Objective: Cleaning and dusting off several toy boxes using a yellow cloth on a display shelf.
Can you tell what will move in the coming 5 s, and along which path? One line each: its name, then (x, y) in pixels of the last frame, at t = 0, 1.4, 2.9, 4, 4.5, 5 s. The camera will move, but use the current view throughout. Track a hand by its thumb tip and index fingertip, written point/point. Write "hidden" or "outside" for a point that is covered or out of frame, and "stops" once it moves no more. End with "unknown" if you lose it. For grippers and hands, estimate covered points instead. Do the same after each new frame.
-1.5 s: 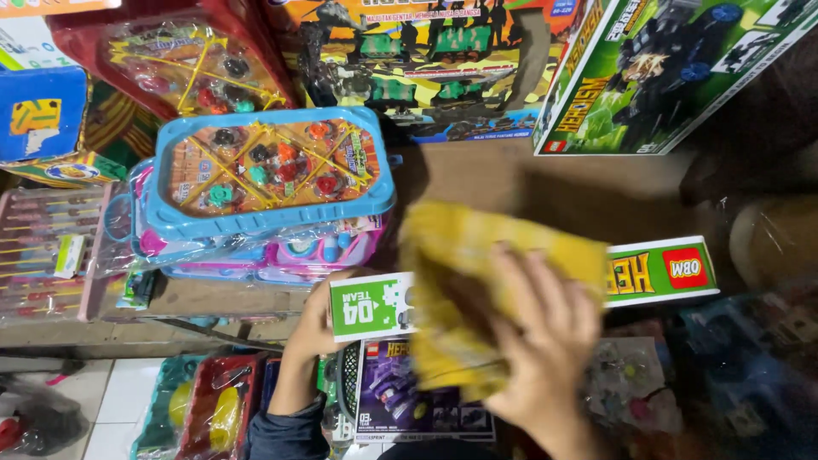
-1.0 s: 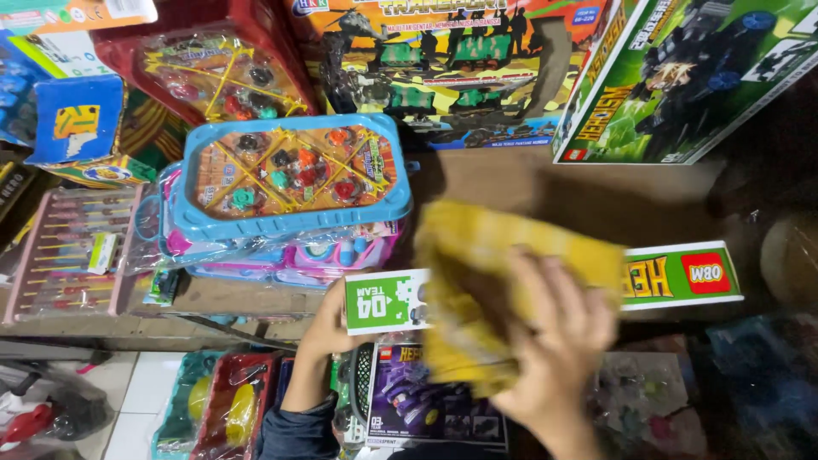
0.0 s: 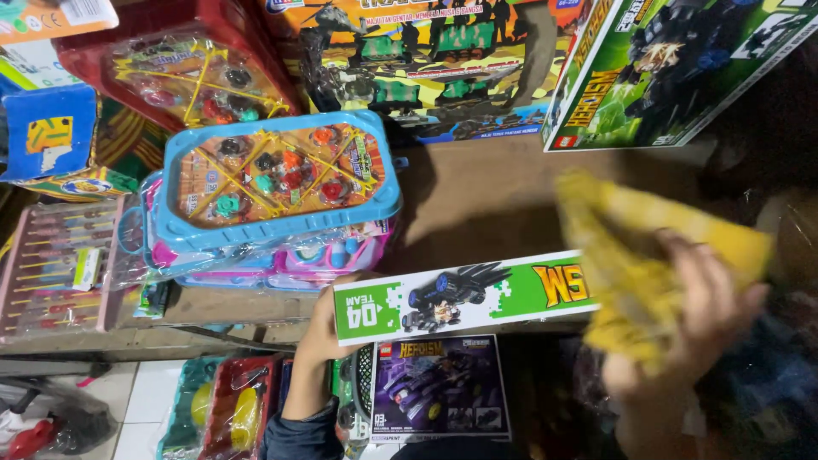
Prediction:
yellow cloth: (652, 262) (665, 241) (738, 223) (621, 210) (599, 258) (463, 257)
green Heroism toy box: (524, 289) (527, 284) (532, 260) (458, 272) stops
left hand: (378, 333)/(363, 278) (380, 326)/(369, 275) (391, 316)/(379, 256) (347, 273)/(333, 242) (344, 272)/(331, 241) (333, 273)/(328, 242)
right hand: (570, 340)/(604, 285) (593, 313)/(655, 275) (727, 276)/(706, 242) (602, 244)/(595, 225) (573, 305)/(568, 292) (451, 303)/(442, 261)

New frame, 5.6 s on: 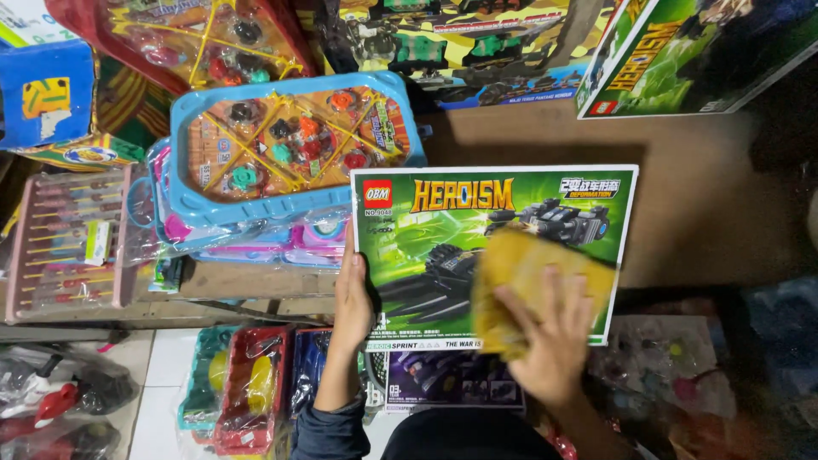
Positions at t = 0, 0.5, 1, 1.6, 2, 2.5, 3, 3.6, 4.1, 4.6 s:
yellow cloth: (539, 291) (624, 194) (637, 223) (659, 270) (679, 311) (589, 255) (576, 237) (479, 274) (559, 200) (424, 242)
green Heroism toy box: (492, 258) (489, 257) (623, 277) (670, 258) (651, 216) (408, 191) (457, 257) (475, 271) (477, 271) (483, 270)
left hand: (357, 254)/(355, 222) (359, 251)/(356, 219) (436, 230)/(424, 191) (617, 300)/(600, 222) (677, 414)/(629, 205) (288, 279)/(233, 271) (336, 328)/(311, 294) (355, 315)/(341, 279) (341, 316)/(343, 279) (346, 316)/(346, 281)
right hand: (505, 339)/(488, 293) (593, 246)/(617, 211) (682, 315)/(691, 290) (697, 328)/(741, 286) (594, 313)/(591, 246) (570, 288)/(583, 257) (546, 289)/(554, 252) (481, 308)/(457, 261) (507, 260)/(516, 213) (433, 274)/(403, 228)

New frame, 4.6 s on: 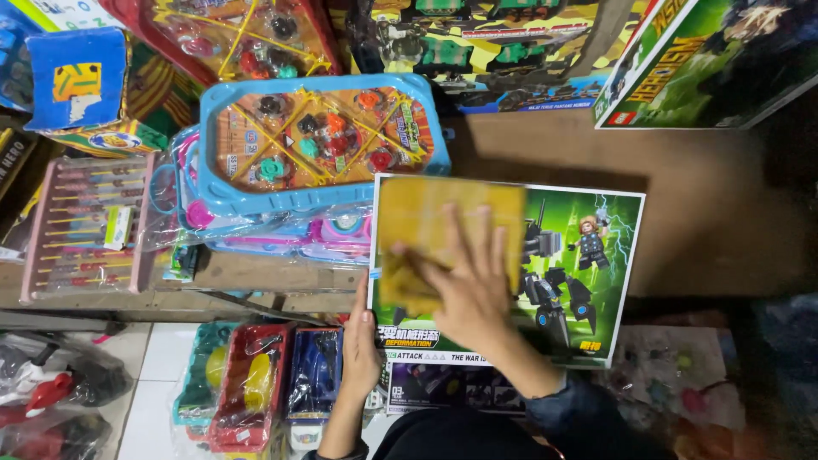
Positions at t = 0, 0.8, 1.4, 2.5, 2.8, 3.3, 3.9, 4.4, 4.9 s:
yellow cloth: (450, 240) (503, 327) (527, 337) (497, 255) (460, 230) (440, 343) (542, 327) (602, 303) (562, 289)
green Heroism toy box: (505, 271) (508, 268) (505, 270) (503, 267) (505, 268) (503, 267) (503, 267) (513, 275) (487, 258)
left hand: (365, 311)/(365, 277) (367, 306)/(357, 271) (368, 307)/(358, 273) (362, 308)/(362, 276) (364, 309)/(365, 277) (364, 311)/(343, 277) (364, 309)/(349, 275) (372, 305)/(369, 268) (361, 295)/(356, 267)
right hand: (456, 273)/(431, 224) (490, 371)/(470, 329) (519, 369)/(535, 330) (501, 292)/(483, 236) (459, 270)/(431, 225) (449, 379)/(415, 335) (519, 364)/(522, 324) (568, 334)/(593, 299) (514, 335)/(518, 290)

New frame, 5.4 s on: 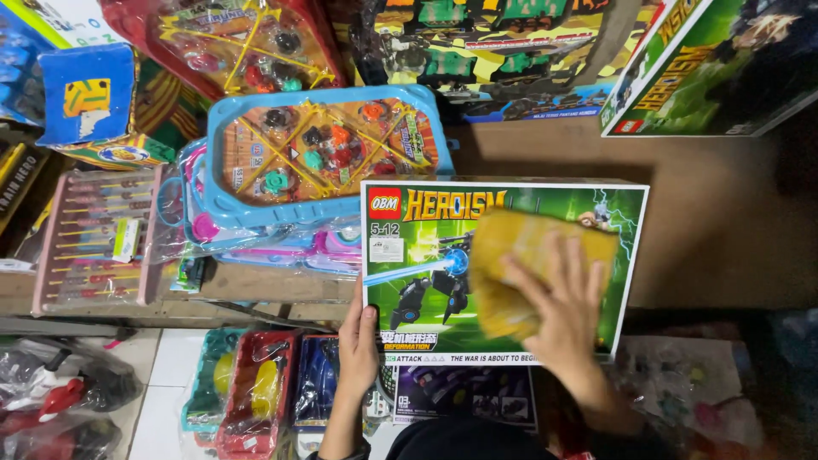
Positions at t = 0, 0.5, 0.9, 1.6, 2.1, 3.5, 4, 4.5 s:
yellow cloth: (539, 271) (525, 182) (425, 242) (501, 341) (562, 325) (523, 197) (413, 304) (476, 368)
left hand: (369, 306)/(363, 274) (368, 304)/(361, 270) (363, 314)/(364, 280) (370, 313)/(333, 275) (368, 312)/(339, 276) (366, 313)/(375, 291) (375, 322)/(378, 299) (360, 311)/(374, 299)
right hand: (525, 300)/(511, 256) (468, 259)/(450, 208) (409, 302)/(378, 256) (471, 389)/(473, 343) (517, 370)/(526, 330) (485, 256)/(474, 207) (413, 352)/(371, 306) (464, 401)/(481, 346)

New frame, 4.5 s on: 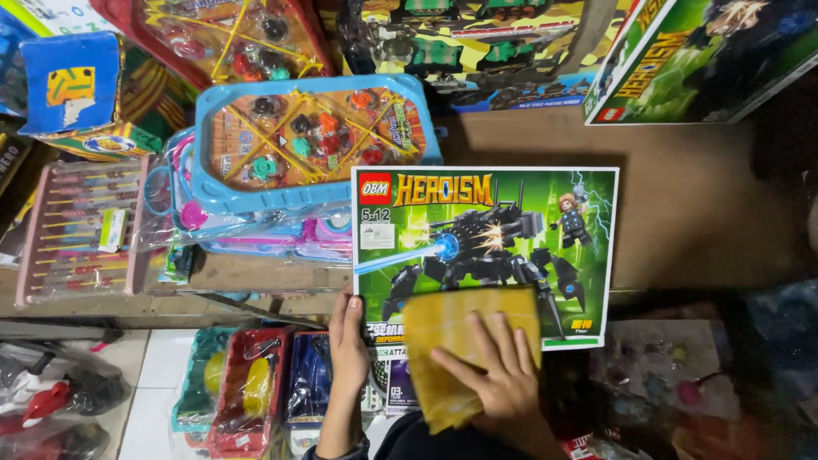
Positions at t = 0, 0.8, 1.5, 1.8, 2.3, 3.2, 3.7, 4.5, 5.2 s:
yellow cloth: (469, 351) (506, 312) (465, 259) (476, 196) (397, 311) (431, 352) (434, 354) (510, 302) (377, 256)
left hand: (354, 298)/(368, 287) (349, 298)/(364, 287) (351, 298)/(362, 281) (344, 298)/(361, 280) (319, 307)/(355, 283) (362, 299)/(373, 286) (358, 300)/(369, 286) (362, 300)/(370, 284) (367, 311)/(368, 292)
right hand: (458, 384)/(473, 330) (490, 350)/(496, 309) (478, 297)/(460, 271) (445, 251)/(437, 200) (416, 347)/(375, 307) (446, 396)/(397, 362) (431, 402)/(413, 352) (504, 329)/(510, 280) (405, 275)/(357, 235)

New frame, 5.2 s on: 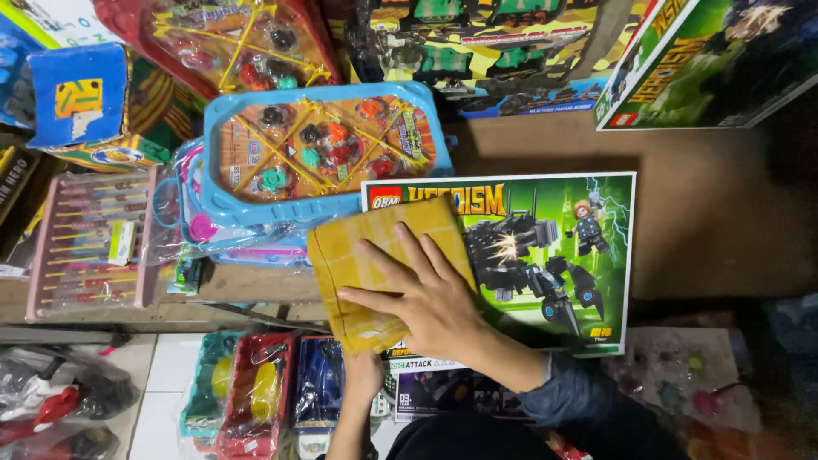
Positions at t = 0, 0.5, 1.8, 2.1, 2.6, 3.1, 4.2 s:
yellow cloth: (390, 271) (459, 334) (535, 337) (523, 304) (472, 194) (606, 291) (487, 284)
left hand: (378, 324)/(378, 304) (377, 313)/(385, 296) (376, 310)/(384, 294) (378, 309)/(382, 285) (375, 308)/(379, 284) (371, 308)/(381, 293) (377, 315)/(387, 298)
right hand: (417, 290)/(369, 250) (475, 371)/(450, 322) (523, 363)/(537, 323) (526, 344)/(495, 285) (445, 260)/(427, 207) (514, 355)/(538, 301) (502, 321)/(459, 275)

